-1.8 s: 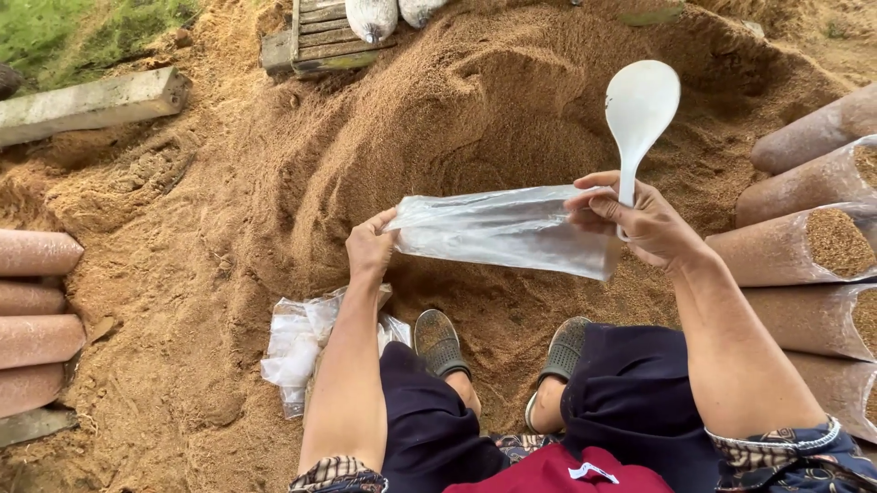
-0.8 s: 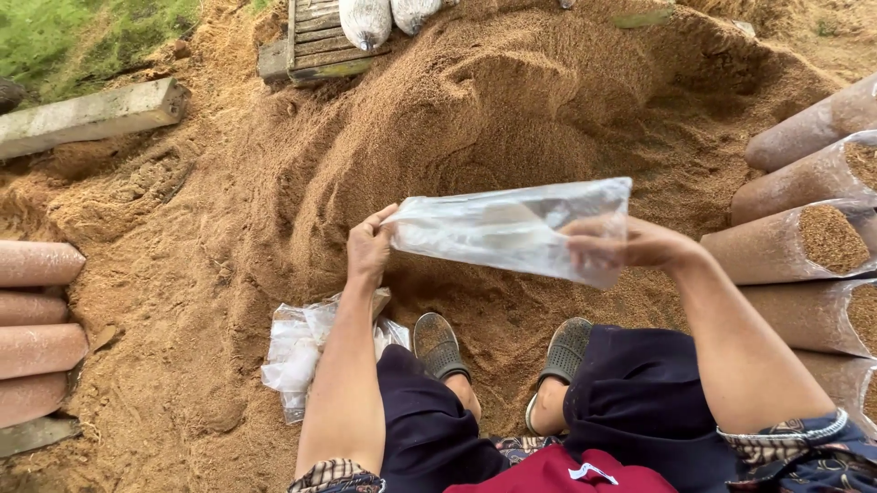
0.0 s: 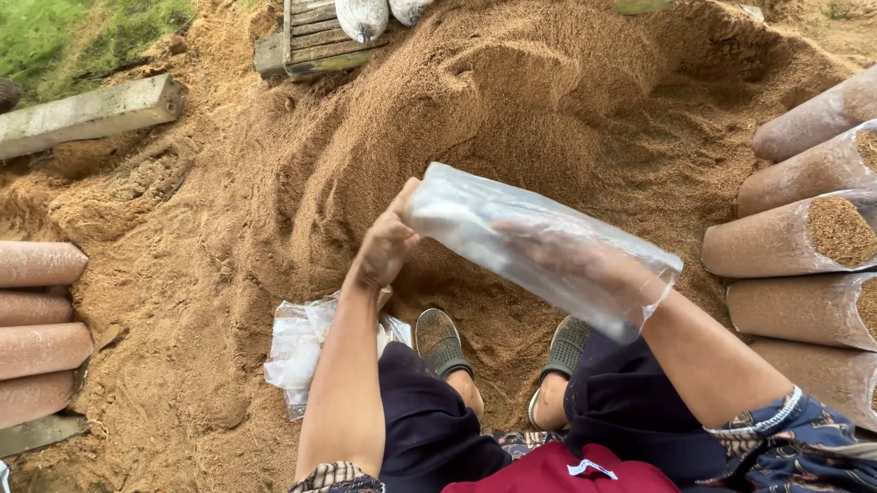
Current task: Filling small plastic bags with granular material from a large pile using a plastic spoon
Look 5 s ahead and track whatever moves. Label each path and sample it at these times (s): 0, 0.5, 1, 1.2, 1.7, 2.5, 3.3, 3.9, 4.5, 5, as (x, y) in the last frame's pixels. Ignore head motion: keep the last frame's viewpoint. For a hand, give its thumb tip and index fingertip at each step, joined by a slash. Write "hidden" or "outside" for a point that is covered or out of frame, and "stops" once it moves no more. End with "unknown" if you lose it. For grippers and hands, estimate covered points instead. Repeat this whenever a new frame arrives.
white plastic spoon: (473, 229) (455, 254) (464, 224) (474, 235) (473, 235) (504, 240) (464, 229) (495, 186) (467, 255) (477, 185)
clear plastic bag: (541, 249) (528, 268) (519, 231) (531, 245) (538, 250) (549, 252) (467, 249) (440, 278) (427, 257) (442, 249)
left hand: (416, 227)/(416, 175) (418, 219)/(416, 220) (391, 202)/(400, 186) (398, 200)/(411, 188) (389, 186)/(417, 189) (430, 230)/(429, 223) (458, 243)/(458, 237) (403, 280)/(414, 264) (391, 270)/(401, 252) (416, 257)/(416, 233)
right hand: (557, 201)/(503, 213) (505, 250)/(471, 238) (521, 251)/(520, 266) (518, 246)/(519, 269) (508, 261)/(483, 234) (544, 273)/(543, 248) (492, 236)/(490, 234) (534, 187)/(523, 191) (480, 250)/(479, 254) (502, 188)/(497, 188)

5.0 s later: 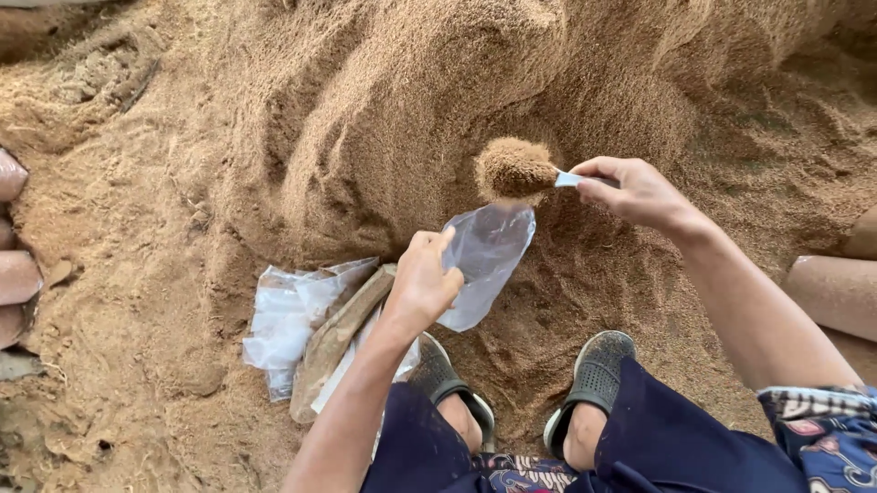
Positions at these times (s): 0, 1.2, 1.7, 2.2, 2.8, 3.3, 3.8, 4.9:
white plastic spoon: (541, 174) (666, 120) (571, 168) (552, 192) (607, 190) (556, 207) (657, 138) (520, 212)
clear plastic bag: (482, 263) (503, 235) (510, 244) (501, 245) (503, 242) (504, 251) (492, 238) (499, 258)
left hand: (448, 275)/(448, 233) (478, 256)/(462, 213) (489, 258)/(468, 217) (477, 266)/(460, 220) (484, 268)/(465, 219) (486, 265)/(465, 224) (477, 265)/(458, 218) (484, 266)/(462, 225)
right hand: (579, 186)/(568, 180) (656, 138)/(655, 130) (591, 187)/(578, 166) (593, 214)/(578, 198) (607, 218)/(616, 187) (586, 237)/(566, 197) (653, 173)/(669, 143) (571, 234)/(547, 199)

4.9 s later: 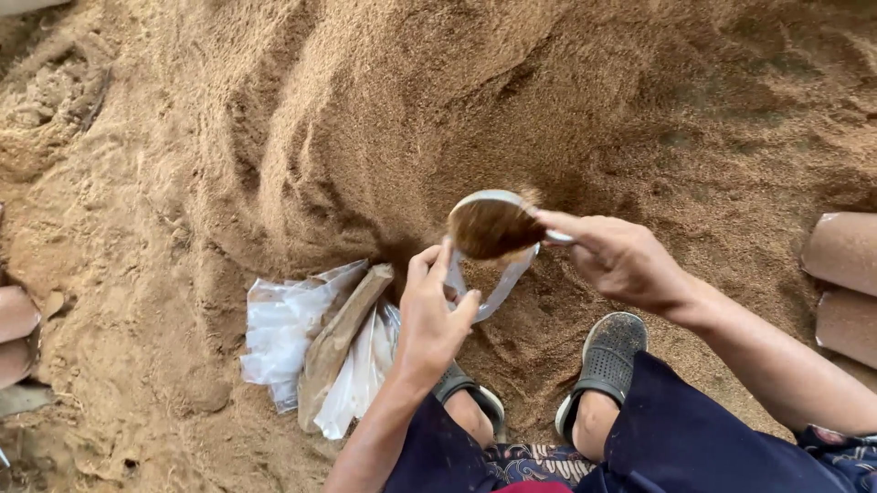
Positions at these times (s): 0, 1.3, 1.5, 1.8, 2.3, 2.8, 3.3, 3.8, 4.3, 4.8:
white plastic spoon: (510, 222) (563, 183) (556, 204) (499, 239) (551, 269) (552, 212) (495, 257) (487, 251) (505, 214) (496, 323)
clear plastic bag: (491, 279) (482, 256) (481, 265) (480, 279) (454, 267) (365, 247) (359, 263) (334, 268) (354, 270) (374, 257)
left hand: (473, 293)/(444, 242) (457, 299)/(441, 242) (458, 298)/(440, 241) (454, 299)/(436, 249) (403, 313)/(414, 274) (339, 309)/(322, 262) (322, 311)/(303, 268) (302, 316)/(276, 275) (321, 314)/(296, 273) (344, 302)/(321, 258)
right hand: (574, 243)/(541, 205) (593, 214)/(578, 181) (595, 231)/(568, 192) (570, 249)/(533, 230) (586, 271)/(575, 266) (584, 220)/(574, 209) (519, 267)/(510, 251) (510, 277)/(506, 257) (517, 222)/(513, 211) (530, 314)/(515, 305)

